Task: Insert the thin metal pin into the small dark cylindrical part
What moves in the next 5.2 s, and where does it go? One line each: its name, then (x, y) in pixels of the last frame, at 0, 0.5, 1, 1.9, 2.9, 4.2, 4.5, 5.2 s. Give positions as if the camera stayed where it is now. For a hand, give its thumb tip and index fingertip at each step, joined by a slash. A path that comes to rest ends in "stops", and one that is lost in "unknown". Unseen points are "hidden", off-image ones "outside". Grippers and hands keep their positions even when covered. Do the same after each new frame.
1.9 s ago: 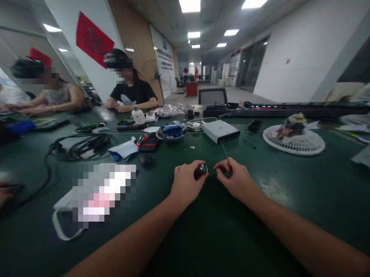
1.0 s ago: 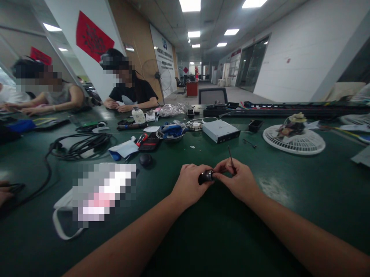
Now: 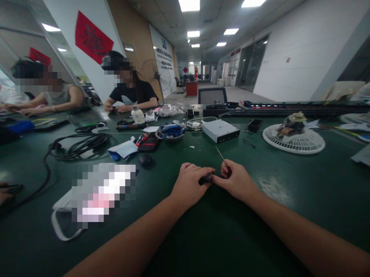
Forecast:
small dark cylindrical part: (205, 179) (205, 175) (195, 169) (194, 166) (203, 175) (191, 166) (194, 169) (198, 171)
thin metal pin tool with dark handle: (225, 163) (220, 165) (216, 172) (223, 163) (228, 162) (214, 169) (216, 172) (218, 176)
small round dark cap: (210, 178) (210, 175) (198, 169) (215, 176) (211, 173) (195, 166) (199, 169) (202, 171)
left hand: (210, 181)/(215, 172) (207, 179)/(214, 169) (197, 172)/(204, 164) (198, 168)/(200, 158) (210, 179)/(208, 171) (194, 170)/(194, 162) (197, 171)/(199, 165) (198, 175)/(202, 168)
right hand: (213, 176)/(226, 175) (215, 170)/(219, 173) (214, 174)/(210, 172) (216, 169)/(223, 175) (216, 176)/(229, 176) (215, 173)/(208, 165) (215, 173)/(208, 169) (214, 176)/(207, 174)

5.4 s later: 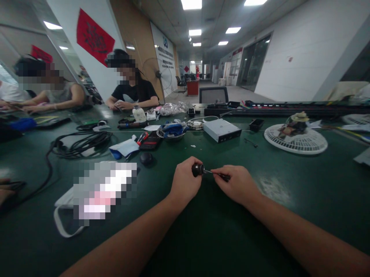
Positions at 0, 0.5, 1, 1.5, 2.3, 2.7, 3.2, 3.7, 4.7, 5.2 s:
small dark cylindrical part: (198, 169) (193, 165) (195, 167) (204, 176) (200, 168) (195, 167) (195, 167) (197, 170) stops
thin metal pin tool with dark handle: (218, 174) (217, 173) (211, 176) (225, 163) (222, 161) (217, 170) (217, 174) (217, 176) (217, 173) (217, 176)
small round dark cap: (202, 169) (200, 197) (206, 186) (212, 176) (205, 168) (199, 167) (200, 167) (201, 170) (202, 169) (206, 179)
left hand: (198, 174)/(202, 167) (195, 169)/(197, 162) (197, 172)/(200, 164) (209, 181)/(213, 173) (203, 172)/(205, 165) (198, 170)/(200, 164) (197, 171)/(201, 165) (197, 173)/(202, 166) stops
right hand: (216, 176)/(210, 173) (211, 179)/(223, 185) (210, 192)/(220, 189) (214, 175)/(228, 177) (220, 163)/(218, 171) (215, 173)/(209, 170) (216, 176)/(211, 174) (213, 177)/(208, 175) (215, 176)/(211, 175) (213, 179)/(210, 179)

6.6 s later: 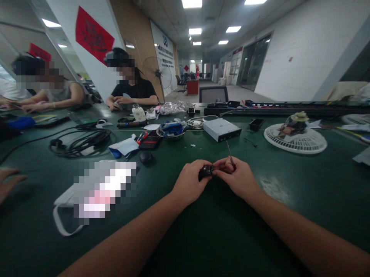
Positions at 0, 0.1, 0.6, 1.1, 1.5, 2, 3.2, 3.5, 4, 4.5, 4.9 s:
small dark cylindrical part: (205, 172) (205, 172) (206, 177) (207, 180) (203, 171) (193, 166) (198, 168) (198, 169) (195, 164) (194, 162) (200, 170)
thin metal pin tool with dark handle: (231, 158) (231, 158) (227, 163) (225, 162) (225, 158) (216, 171) (218, 171) (217, 174) (216, 171) (211, 179) (227, 163)
small round dark cap: (213, 169) (213, 170) (211, 177) (212, 179) (209, 171) (198, 165) (202, 168) (203, 169) (205, 174) (206, 180) (211, 172)
left hand: (209, 177)/(212, 167) (210, 178)/(213, 168) (208, 180)/(216, 174) (211, 184)/(218, 179) (204, 174)/(210, 166) (196, 169)/(198, 162) (197, 173)/(203, 166) (198, 173)/(203, 167) (198, 169)/(200, 160) (199, 167)/(198, 158) (202, 174)/(206, 165)
right hand: (215, 172)/(230, 171) (216, 172)/(228, 172) (214, 177)/(226, 174) (215, 179)/(226, 174) (218, 166)/(223, 172) (215, 172)/(210, 171) (217, 173)/(211, 171) (216, 175)/(210, 173) (215, 176)/(220, 181) (212, 184)/(212, 190) (216, 174)/(230, 176)

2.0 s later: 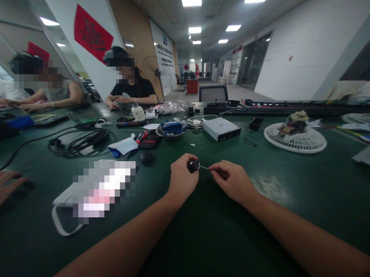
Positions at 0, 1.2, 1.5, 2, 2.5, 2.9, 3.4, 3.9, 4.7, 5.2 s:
small dark cylindrical part: (193, 165) (198, 168) (198, 169) (195, 164) (193, 162) (200, 170) (204, 176) (205, 177) (194, 167) (197, 169)
thin metal pin tool with dark handle: (216, 171) (217, 171) (217, 173) (216, 170) (211, 178) (227, 162) (228, 162) (224, 160) (214, 173) (216, 173)
small round dark cap: (197, 165) (202, 168) (203, 169) (204, 174) (206, 180) (211, 171) (210, 175) (205, 172) (198, 167) (200, 169)
left hand: (195, 169)/(198, 161) (197, 172)/(203, 165) (198, 173)/(203, 166) (198, 168)/(200, 160) (198, 167)/(198, 157) (202, 173)/(206, 165) (208, 180)/(215, 173) (206, 180)/(216, 173) (194, 172)/(200, 164) (195, 172)/(201, 165)
right hand: (215, 172)/(209, 170) (217, 173)/(211, 171) (216, 175)/(210, 172) (214, 175)/(220, 181) (212, 184)/(212, 189) (216, 174)/(230, 175) (216, 173)/(229, 174) (216, 174)/(224, 173) (214, 176)/(211, 176) (214, 175)/(210, 175)

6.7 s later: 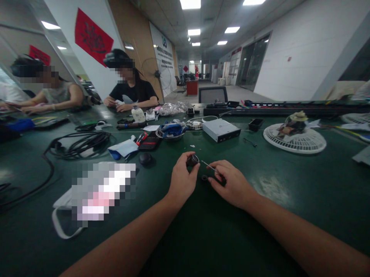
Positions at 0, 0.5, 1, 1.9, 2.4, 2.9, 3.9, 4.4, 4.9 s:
small dark cylindrical part: (193, 160) (196, 163) (199, 168) (202, 172) (204, 176) (196, 167) stops
thin metal pin tool with dark handle: (214, 171) (215, 171) (220, 166) (229, 165) (227, 165) (217, 169) (217, 172) stops
small round dark cap: (204, 178) (209, 179) (211, 174) (210, 169) (210, 176) (201, 166) stops
left hand: (196, 165)/(195, 154) (200, 167)/(200, 155) (204, 172)/(201, 159) (206, 177)/(207, 168) (209, 180)/(213, 173) (199, 170)/(200, 163) (195, 173)/(201, 166) stops
right hand: (212, 179)/(221, 184) (212, 182)/(221, 185) (216, 177)/(227, 180) (217, 172)/(231, 177) (215, 176)/(229, 176) (217, 167)/(216, 165) (214, 173)/(212, 173) stops

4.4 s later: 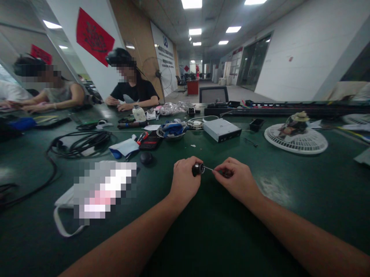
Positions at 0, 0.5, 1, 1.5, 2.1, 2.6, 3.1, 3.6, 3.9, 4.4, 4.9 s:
small dark cylindrical part: (198, 168) (197, 168) (197, 168) (196, 168) (197, 169) (199, 171) (198, 169) (195, 161) (200, 165) (205, 170) (205, 176)
thin metal pin tool with dark handle: (219, 172) (218, 172) (218, 172) (216, 175) (217, 175) (217, 176) (217, 176) (215, 172) (226, 164) (231, 164) (231, 164)
small round dark cap: (202, 168) (202, 168) (202, 168) (201, 168) (202, 170) (203, 171) (210, 184) (209, 182) (214, 169) (213, 168) (211, 174)
left hand: (196, 173)/(203, 166) (196, 172)/(202, 166) (196, 173)/(203, 165) (195, 173)/(202, 166) (195, 174)/(203, 167) (196, 173)/(204, 168) (196, 173)/(203, 166) (197, 165)/(197, 155) (203, 170)/(205, 160) (207, 176)/(211, 167) (209, 179)/(214, 171)
right hand: (215, 173)/(214, 173) (215, 174)/(214, 174) (216, 174)/(215, 176) (214, 177)/(214, 178) (214, 176)/(214, 177) (214, 177)/(213, 178) (212, 178)/(213, 180) (210, 185)/(223, 185) (219, 174)/(232, 178) stops

